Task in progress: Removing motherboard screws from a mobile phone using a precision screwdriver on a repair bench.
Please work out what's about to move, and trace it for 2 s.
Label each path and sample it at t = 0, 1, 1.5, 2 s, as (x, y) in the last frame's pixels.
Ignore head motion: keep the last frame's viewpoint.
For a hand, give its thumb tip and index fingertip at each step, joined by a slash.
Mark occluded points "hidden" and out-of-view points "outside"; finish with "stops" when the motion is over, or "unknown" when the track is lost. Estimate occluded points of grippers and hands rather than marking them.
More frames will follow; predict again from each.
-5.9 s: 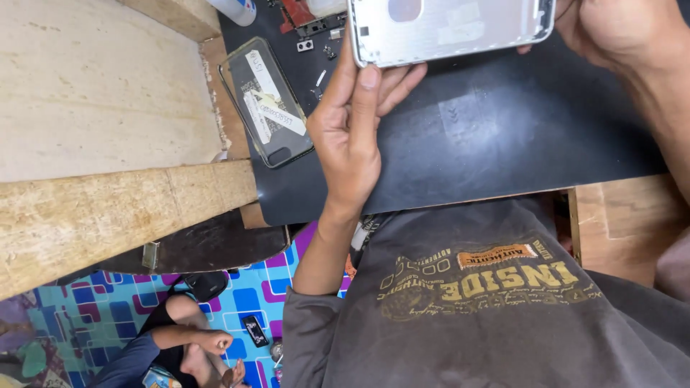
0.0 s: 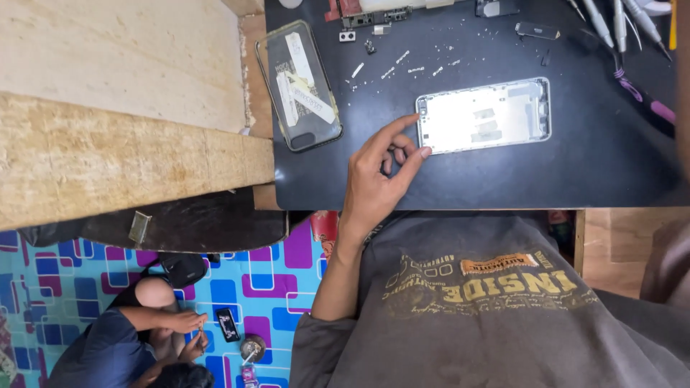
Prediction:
silver phone back housing: (483, 116) (475, 152) stops
small black flex cable: hidden (449, 125) (444, 133) (439, 139)
left hand: (428, 153)/(416, 119) (449, 136)/(438, 111) (429, 161)/(406, 124) (420, 153)/(421, 137)

